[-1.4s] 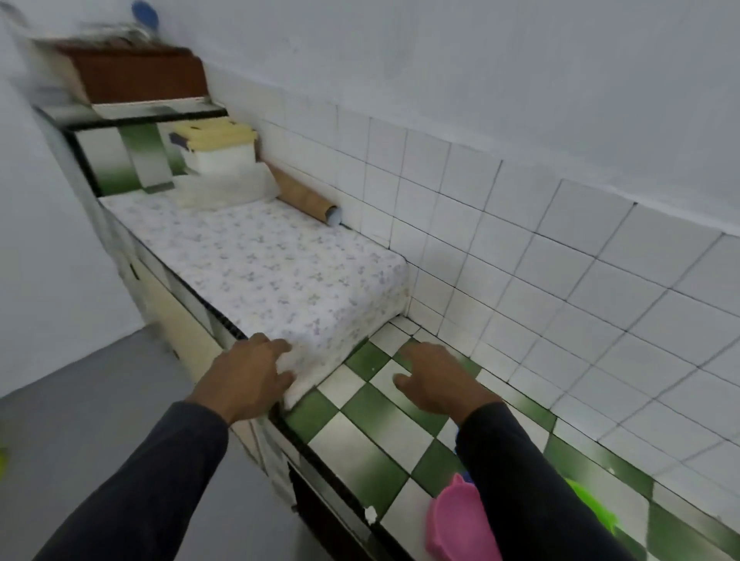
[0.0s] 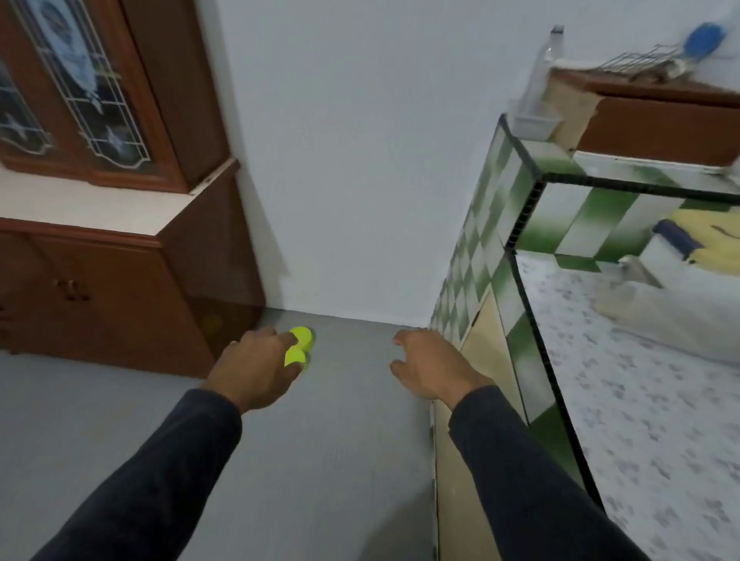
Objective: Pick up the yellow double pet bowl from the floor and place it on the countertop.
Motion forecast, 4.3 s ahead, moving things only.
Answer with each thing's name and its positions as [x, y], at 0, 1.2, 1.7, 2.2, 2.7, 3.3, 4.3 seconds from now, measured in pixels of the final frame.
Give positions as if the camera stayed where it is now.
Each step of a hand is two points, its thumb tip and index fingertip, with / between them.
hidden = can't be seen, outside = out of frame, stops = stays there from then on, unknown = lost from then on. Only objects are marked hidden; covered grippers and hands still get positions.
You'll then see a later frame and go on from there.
left hand: [303, 363]/[294, 343] [256, 262]/[250, 260] [267, 279]/[261, 277] [276, 324]/[271, 323] [280, 353]/[275, 351] [280, 360]/[276, 356] [275, 353]/[278, 345]
right hand: [392, 359]/[396, 335] [308, 251]/[314, 249] [308, 260]/[310, 256] [307, 305]/[309, 303] [306, 332]/[308, 326] [309, 336]/[311, 328] [310, 331]/[312, 331]

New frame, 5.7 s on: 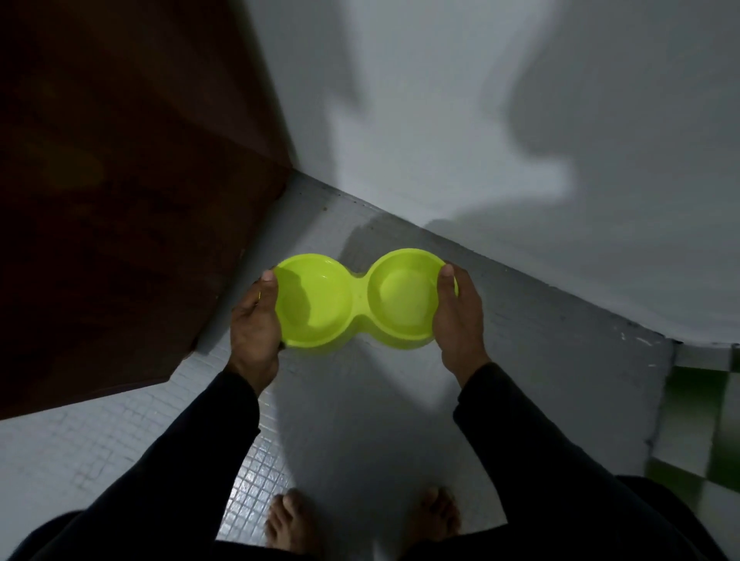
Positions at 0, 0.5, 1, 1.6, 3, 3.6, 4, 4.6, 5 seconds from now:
yellow double pet bowl: [362, 298] [468, 283] hidden hidden hidden hidden hidden hidden hidden
left hand: [268, 276]/[284, 271] [175, 202]/[219, 195] unknown
right hand: [447, 266]/[435, 265] [690, 192]/[620, 193] unknown

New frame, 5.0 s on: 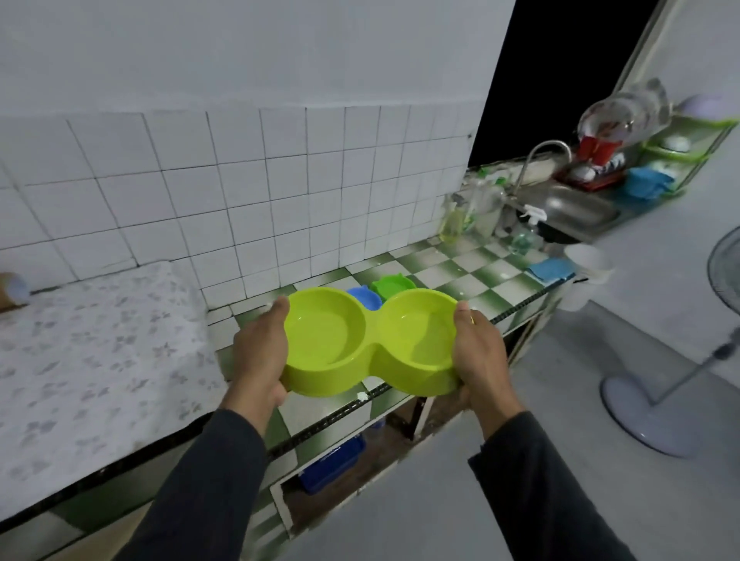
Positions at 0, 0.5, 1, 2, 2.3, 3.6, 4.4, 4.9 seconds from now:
yellow double pet bowl: [371, 339] [438, 293] [474, 277] [486, 262] [485, 261] [473, 281] stops
left hand: [280, 292]/[284, 314] [374, 250]/[374, 267] [423, 241]/[423, 253] [447, 237]/[441, 244] [450, 234]/[445, 242] [442, 259]/[443, 258] [443, 265]/[443, 259] [450, 264]/[446, 261]
right hand: [467, 298]/[460, 303] [523, 273]/[520, 283] [546, 263]/[539, 273] [540, 253]/[535, 258] [536, 256]/[532, 261] [510, 282]/[507, 287] [508, 287]/[502, 294] [505, 285]/[508, 291]

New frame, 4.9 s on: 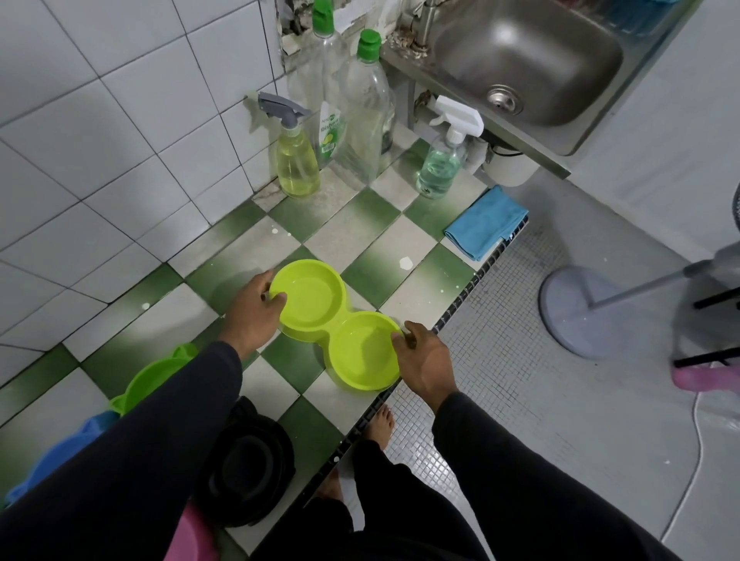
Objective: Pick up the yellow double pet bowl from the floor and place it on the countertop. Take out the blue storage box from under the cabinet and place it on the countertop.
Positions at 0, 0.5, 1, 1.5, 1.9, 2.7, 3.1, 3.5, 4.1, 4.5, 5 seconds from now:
left hand: [284, 296]/[281, 277] [291, 307]/[275, 279] [258, 347]/[244, 308] [223, 435]/[196, 390] outside outside outside outside outside outside outside
right hand: [396, 332]/[405, 325] [404, 319]/[417, 299] [394, 328]/[405, 291] [391, 370]/[393, 324] [391, 501]/[383, 449] outside outside outside outside [260, 552]/[256, 529] [226, 528]/[220, 501]

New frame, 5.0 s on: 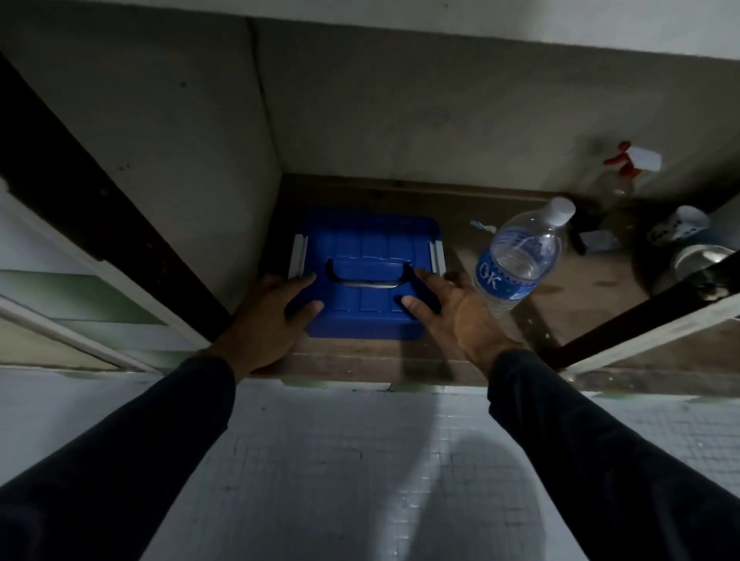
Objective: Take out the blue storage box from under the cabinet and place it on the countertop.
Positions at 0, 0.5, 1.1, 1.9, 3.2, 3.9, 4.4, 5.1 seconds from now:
blue storage box: [368, 273] [367, 271] [366, 271] [363, 325] hidden hidden hidden hidden
left hand: [316, 304]/[309, 274] [329, 270]/[311, 241] [335, 260]/[310, 228] [324, 315]/[295, 275] unknown
right hand: [407, 297]/[420, 266] [401, 265]/[419, 237] [400, 265]/[423, 230] [398, 314]/[424, 272] unknown

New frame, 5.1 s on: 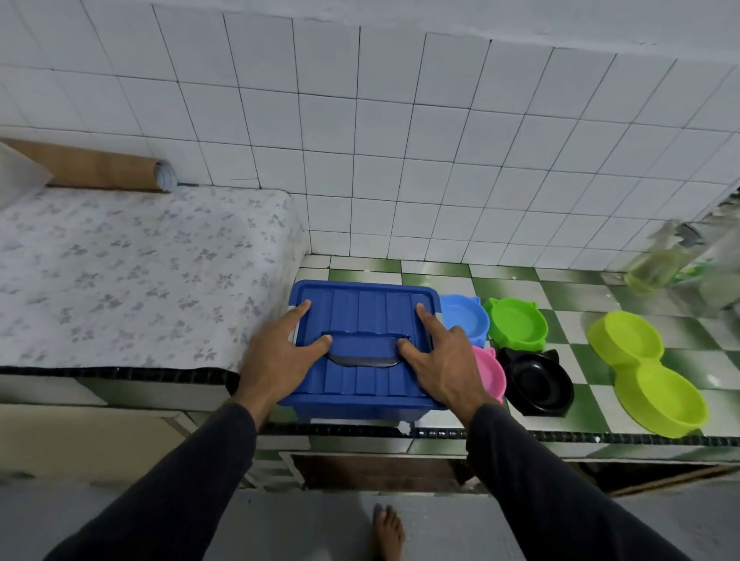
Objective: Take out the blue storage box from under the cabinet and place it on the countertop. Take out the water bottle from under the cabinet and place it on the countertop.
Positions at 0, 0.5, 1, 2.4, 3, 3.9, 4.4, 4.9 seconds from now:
blue storage box: [364, 349] [365, 306] [364, 293] [366, 281] [361, 285] stops
left hand: [328, 334]/[305, 297] [338, 292]/[315, 264] [338, 281]/[319, 257] [344, 271]/[326, 249] [354, 308]/[343, 290] [369, 467]/[358, 446] outside/[399, 556] outside
right hand: [400, 337]/[422, 300] [397, 290]/[415, 263] [392, 280]/[410, 255] [392, 272]/[408, 252] [411, 308]/[416, 298] [462, 465]/[467, 452] outside/[511, 553] outside

